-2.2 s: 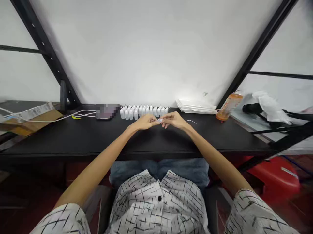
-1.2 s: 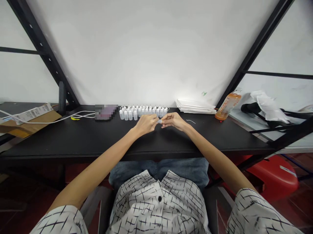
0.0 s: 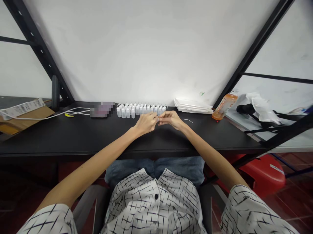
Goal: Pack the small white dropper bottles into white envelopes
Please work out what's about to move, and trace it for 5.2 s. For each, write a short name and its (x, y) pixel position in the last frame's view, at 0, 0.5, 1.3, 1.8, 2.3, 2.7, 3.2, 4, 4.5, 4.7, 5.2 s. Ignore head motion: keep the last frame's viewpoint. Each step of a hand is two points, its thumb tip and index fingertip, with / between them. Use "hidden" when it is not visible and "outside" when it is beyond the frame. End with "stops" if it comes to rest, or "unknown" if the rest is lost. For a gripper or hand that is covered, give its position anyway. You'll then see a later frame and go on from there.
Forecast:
small white dropper bottle: (158, 118) (155, 118) (154, 112) (150, 117) (151, 113) (155, 112) (155, 114) (155, 116) (157, 119) stops
left hand: (156, 120)/(156, 121) (156, 120)/(154, 120) (157, 113)/(152, 117) (149, 108)/(152, 112) (151, 108)/(150, 110) (154, 116)/(156, 114) (158, 114)/(157, 117) (157, 117)/(156, 119) (157, 121)/(158, 121) stops
right hand: (159, 120)/(160, 118) (158, 119)/(158, 118) (160, 112)/(160, 115) (150, 121)/(153, 123) (151, 115)/(154, 115) (157, 109)/(158, 109) (156, 112)/(156, 110) (156, 115)/(158, 115) (153, 113)/(161, 122) (156, 109)/(159, 117) (153, 114)/(159, 122)

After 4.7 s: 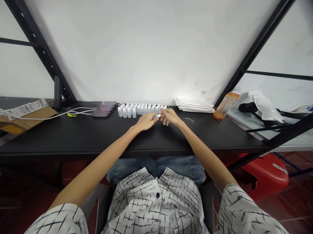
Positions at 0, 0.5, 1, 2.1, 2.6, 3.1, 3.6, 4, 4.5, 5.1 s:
thin white twist tie: (190, 119) (190, 119) (190, 119) hidden hidden hidden hidden hidden hidden (162, 116)
left hand: (158, 118)/(157, 120) (157, 119)/(158, 120) (157, 118)/(157, 119) (158, 116)/(154, 121) (157, 116)/(155, 120) (159, 116)/(158, 120) (158, 116)/(157, 118) (156, 115)/(156, 114) stops
right hand: (157, 108)/(160, 116) (154, 113)/(160, 121) (155, 116)/(158, 117) (183, 109)/(181, 109) (187, 119)/(185, 119) (168, 117)/(169, 118) (173, 120)/(172, 120) (158, 114)/(157, 111) (157, 110)/(160, 110) (161, 109)/(161, 110)

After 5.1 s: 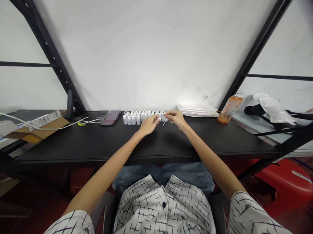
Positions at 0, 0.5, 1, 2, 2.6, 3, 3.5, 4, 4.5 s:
thin white twist tie: (165, 122) (162, 122) (163, 123) (162, 123) (162, 119) (163, 116) (163, 117) (162, 119) (161, 119)

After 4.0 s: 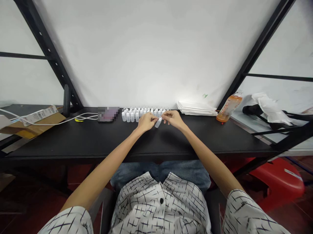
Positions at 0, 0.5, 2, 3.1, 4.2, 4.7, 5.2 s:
left hand: (156, 119)/(158, 120) (158, 117)/(159, 119) (158, 123)/(158, 120) (136, 103)/(137, 109) (133, 103)/(134, 108) stops
right hand: (160, 117)/(161, 118) (160, 117)/(161, 119) (154, 116)/(155, 116) (144, 112)/(142, 114) (141, 119)/(144, 118) (143, 120)/(145, 121) (142, 120)/(145, 121)

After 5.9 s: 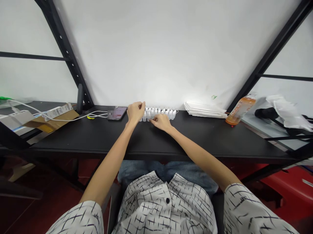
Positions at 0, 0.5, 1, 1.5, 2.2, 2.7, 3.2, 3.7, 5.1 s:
white envelope: (204, 107) (204, 107) (204, 107) (204, 107) (204, 102) (176, 109) (158, 130) (157, 132) (148, 128)
left hand: (144, 103)/(144, 110) (160, 122)/(153, 127) (160, 121)/(154, 128) (160, 122)/(154, 128) (160, 122)/(154, 128) (149, 116)/(147, 121) (144, 114)/(142, 118) (158, 125)/(158, 124) (162, 133)/(159, 123)
right hand: (150, 120)/(153, 123) (172, 122)/(175, 127) (174, 116)/(177, 121) (195, 108)/(191, 104) (200, 96)/(197, 95) (168, 106)/(165, 105) (140, 135)/(142, 134) (171, 111)/(175, 120) (181, 110)/(182, 110)

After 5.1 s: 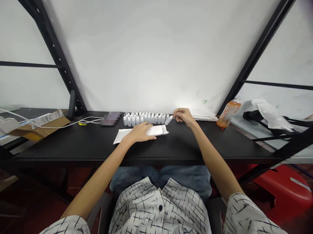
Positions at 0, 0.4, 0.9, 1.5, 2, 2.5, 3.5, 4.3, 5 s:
white envelope: (141, 133) (140, 134) (140, 132) (140, 132) (139, 131) (139, 132) (141, 121) (146, 115) (149, 111)
small white dropper bottle: (169, 120) (165, 129) hidden hidden hidden hidden hidden hidden hidden
small white dropper bottle: (167, 118) (167, 118) (167, 119) (166, 118) (166, 121) (162, 128) hidden hidden hidden
left hand: (156, 138)/(153, 128) (155, 138)/(152, 128) (154, 136)/(152, 128) (154, 136)/(152, 127) (153, 135)/(151, 128) (153, 135)/(151, 129) (150, 120)/(146, 117) unknown
right hand: (173, 114)/(174, 115) (167, 126)/(168, 126) (165, 119)/(165, 120) (166, 114)/(164, 115) (169, 115)/(171, 115) (166, 129)/(164, 128) (171, 109)/(171, 111) (174, 109)/(175, 112) (193, 113)/(191, 110)

